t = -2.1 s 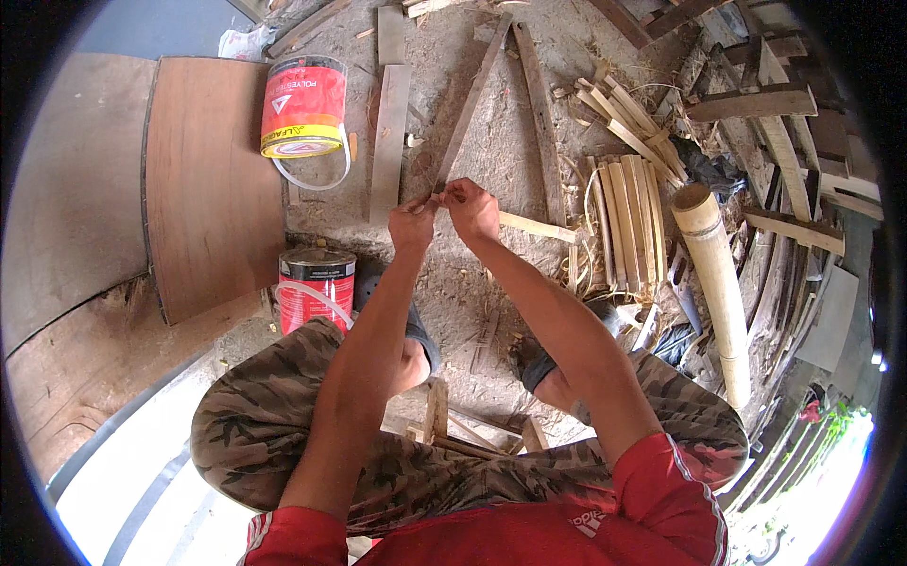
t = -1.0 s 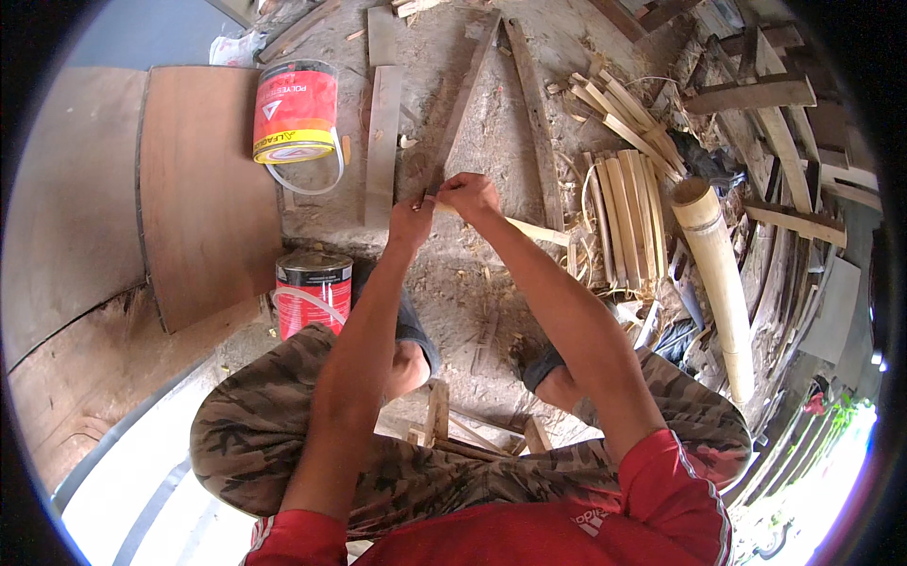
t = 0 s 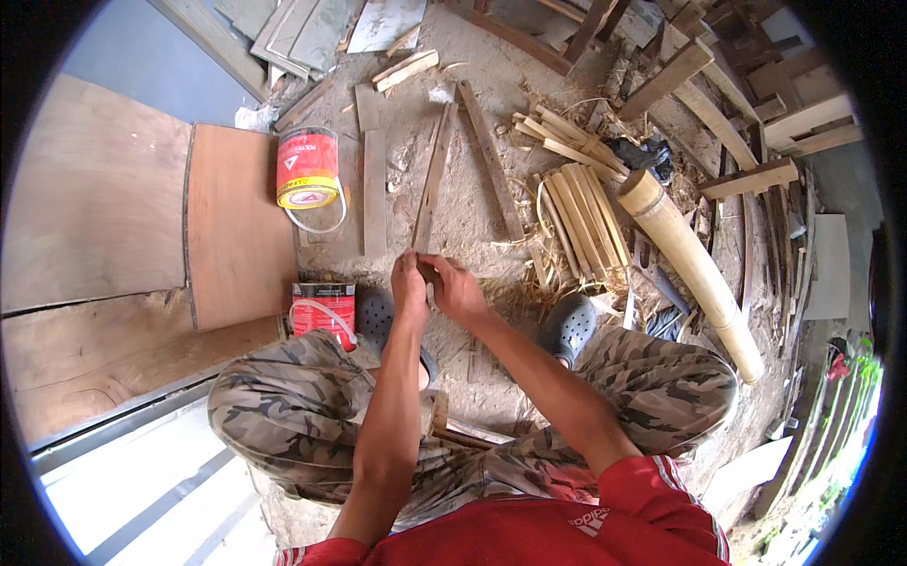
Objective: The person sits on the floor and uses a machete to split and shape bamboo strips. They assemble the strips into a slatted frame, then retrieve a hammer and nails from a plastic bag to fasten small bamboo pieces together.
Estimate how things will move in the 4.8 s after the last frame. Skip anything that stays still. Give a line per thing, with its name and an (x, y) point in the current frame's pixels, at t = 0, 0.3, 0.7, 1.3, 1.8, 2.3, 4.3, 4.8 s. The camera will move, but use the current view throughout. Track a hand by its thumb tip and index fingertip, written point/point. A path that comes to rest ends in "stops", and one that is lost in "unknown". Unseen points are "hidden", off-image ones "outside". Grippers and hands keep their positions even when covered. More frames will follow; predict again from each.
brown wooden batten with nail holes: (432, 184) (446, 197) (447, 203) (449, 208) (453, 217) (485, 221) (480, 228) (477, 224)
pale bamboo strip: hidden hidden hidden (456, 300) (460, 288) (513, 297) (527, 301) (524, 297)
left hand: (406, 249)/(422, 253) (416, 263)/(428, 265) (420, 270)/(426, 269) (435, 276)/(428, 273) (438, 277)/(445, 276) (495, 274)/(506, 280) stops
right hand: (435, 274)/(425, 257) (441, 281)/(438, 270) (438, 276)/(441, 271) (461, 287)/(460, 280) (475, 275)/(473, 268) (523, 284)/(520, 280) (534, 293)/(531, 286) (537, 293)/(531, 281)

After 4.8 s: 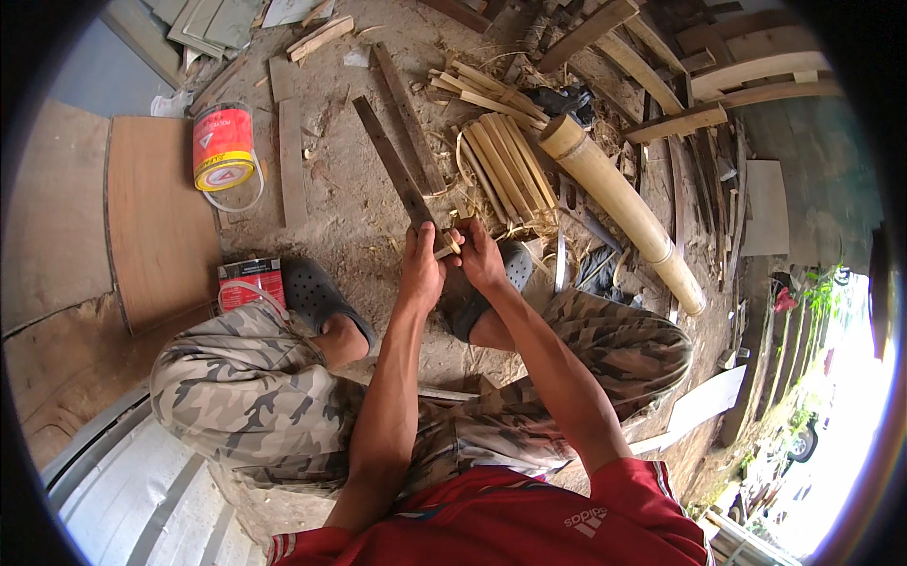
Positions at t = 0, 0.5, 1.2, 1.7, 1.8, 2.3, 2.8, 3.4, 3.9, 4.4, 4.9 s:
left hand: (426, 221)/(439, 225) (428, 221)/(445, 222) (429, 220)/(441, 221) (430, 223)/(441, 221) (432, 223)/(443, 221) (434, 226)/(441, 219) (413, 232)/(454, 225) (410, 234)/(453, 232) (402, 233)/(457, 239) (391, 238)/(452, 236) (395, 240)/(449, 227)
right hand: (467, 240)/(459, 228) (467, 237)/(463, 228) (484, 215)/(482, 210) (464, 237)/(466, 230) (465, 238)/(466, 234) (464, 247)/(468, 241) (462, 250)/(467, 243) (458, 254)/(462, 246) (466, 269)/(461, 246) (465, 267)/(460, 246) (455, 253)/(464, 249)

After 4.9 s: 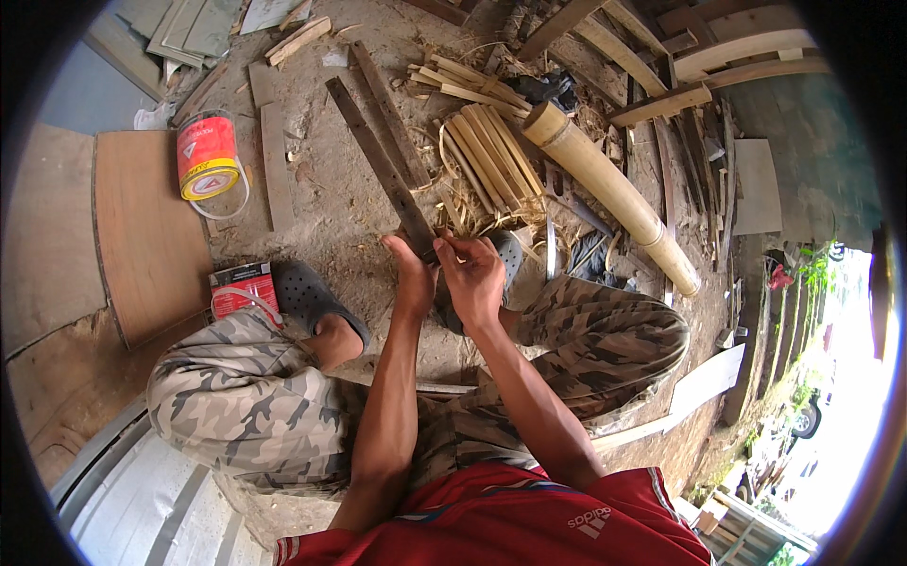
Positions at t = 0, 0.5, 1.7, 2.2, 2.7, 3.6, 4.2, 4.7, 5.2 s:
brown wooden batten with nail holes: (383, 170) (382, 160) (390, 172) (354, 162) (332, 142) (319, 130) stops
dark wooden batten: (391, 113) (391, 113) (391, 113) (391, 113) (391, 113) (389, 111) (393, 117) (410, 117) (408, 118)
pale bamboo strip: hidden hidden (451, 263) (420, 253) (422, 208) (442, 182) (438, 199) (452, 198) (396, 195)
left hand: (381, 236)/(435, 220) (403, 229)/(433, 221) (418, 229)/(422, 229) (359, 214)/(371, 219) (345, 206)/(354, 214) (328, 200)/(322, 197) (344, 216)/(323, 198) (343, 213)/(321, 196) (342, 231)/(322, 221)
right hand: (441, 246)/(450, 241) (442, 248)/(453, 242) (484, 237)/(478, 235) (401, 244)/(409, 238) (389, 220)/(405, 207) (415, 186)/(441, 186) (406, 192)/(427, 194) (416, 189)/(438, 194) (363, 203)/(381, 194)

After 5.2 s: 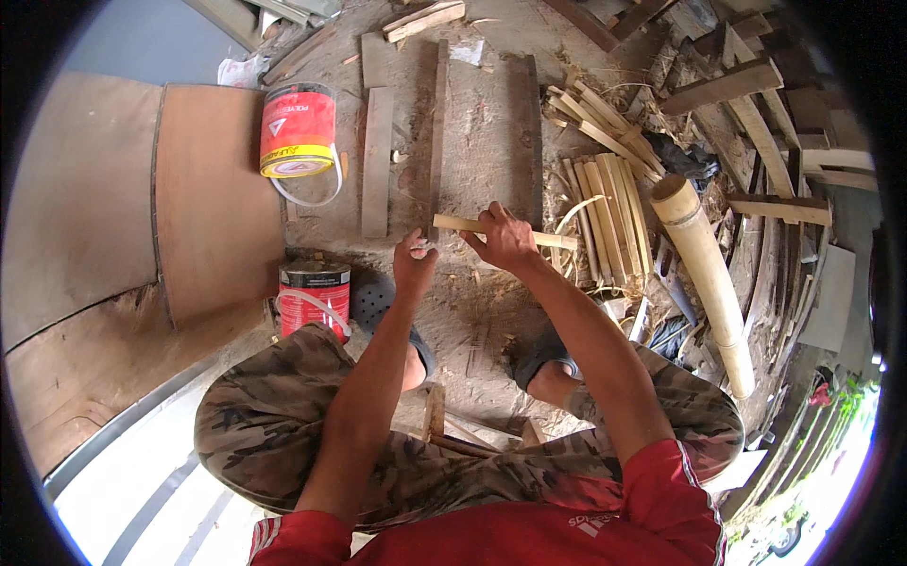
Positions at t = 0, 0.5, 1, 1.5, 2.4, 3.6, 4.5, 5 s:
claw hammer with wooden handle: hidden hidden hidden hidden hidden (538, 367) (541, 357) (514, 243)
left hand: (437, 249)/(417, 231) (440, 238)/(429, 222) (436, 234)/(423, 216) (434, 232)/(424, 217) (429, 229)/(421, 221) (536, 297)/(533, 290) (449, 279)/(441, 272) (413, 252)/(410, 248)
right hand: (469, 231)/(490, 225) (466, 239)/(486, 224) (460, 233)/(482, 222) (457, 238)/(479, 225) (469, 236)/(483, 222) (536, 279)/(538, 280) (520, 355)/(523, 347) (509, 238)/(521, 235)

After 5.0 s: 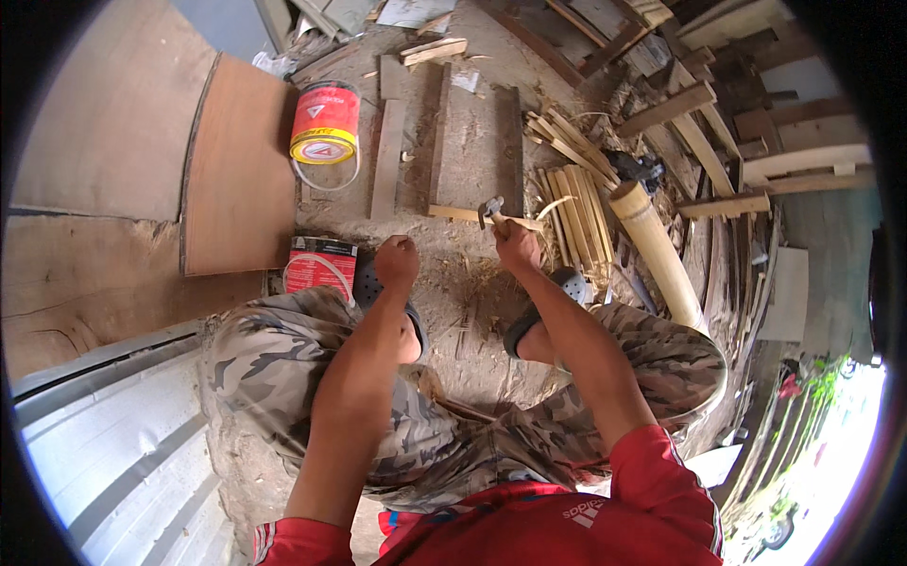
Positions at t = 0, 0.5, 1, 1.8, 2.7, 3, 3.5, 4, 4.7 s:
claw hammer with wooden handle: (502, 226) (466, 204) stops
left hand: (410, 238)/(406, 237) (419, 214)/(413, 214) (425, 214)/(418, 214) (426, 215)/(419, 214) (421, 213)/(417, 214) (431, 200)/(422, 198) (432, 202)/(425, 201) (428, 202)/(422, 202) (425, 215)/(425, 212)
right hand: (493, 230)/(502, 229) (456, 219)/(467, 216) stops

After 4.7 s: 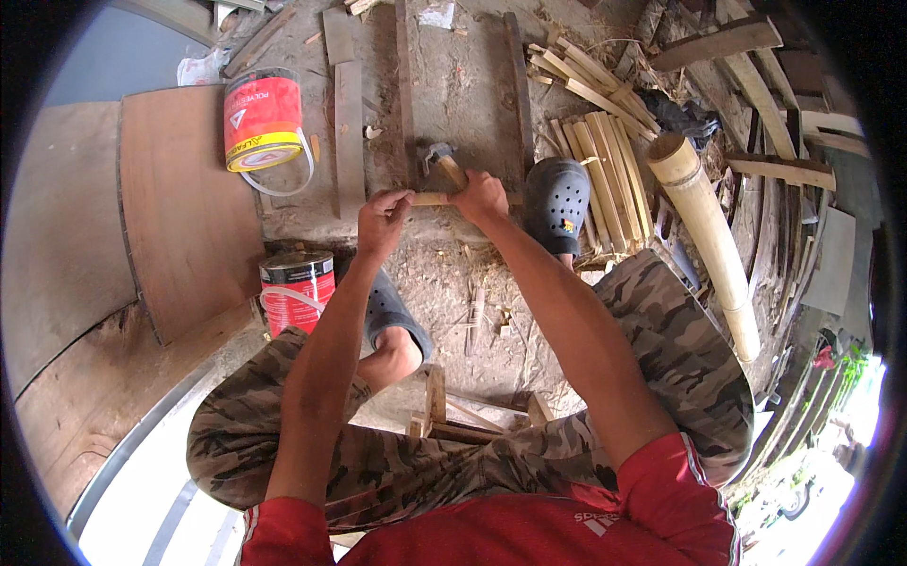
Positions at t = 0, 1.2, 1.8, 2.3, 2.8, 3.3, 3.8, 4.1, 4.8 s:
claw hammer with wooden handle: (455, 173) (458, 176) (459, 173) (454, 209) (446, 218) (449, 220) (449, 215) (440, 216) (452, 214)
right hand: (443, 199)/(467, 182) (441, 202)/(469, 185) (440, 195)/(469, 182) (435, 212)/(458, 220) (430, 226)/(453, 227) (432, 229)/(453, 230) (430, 223)/(453, 226) (425, 226)/(451, 218) (429, 224)/(452, 217)

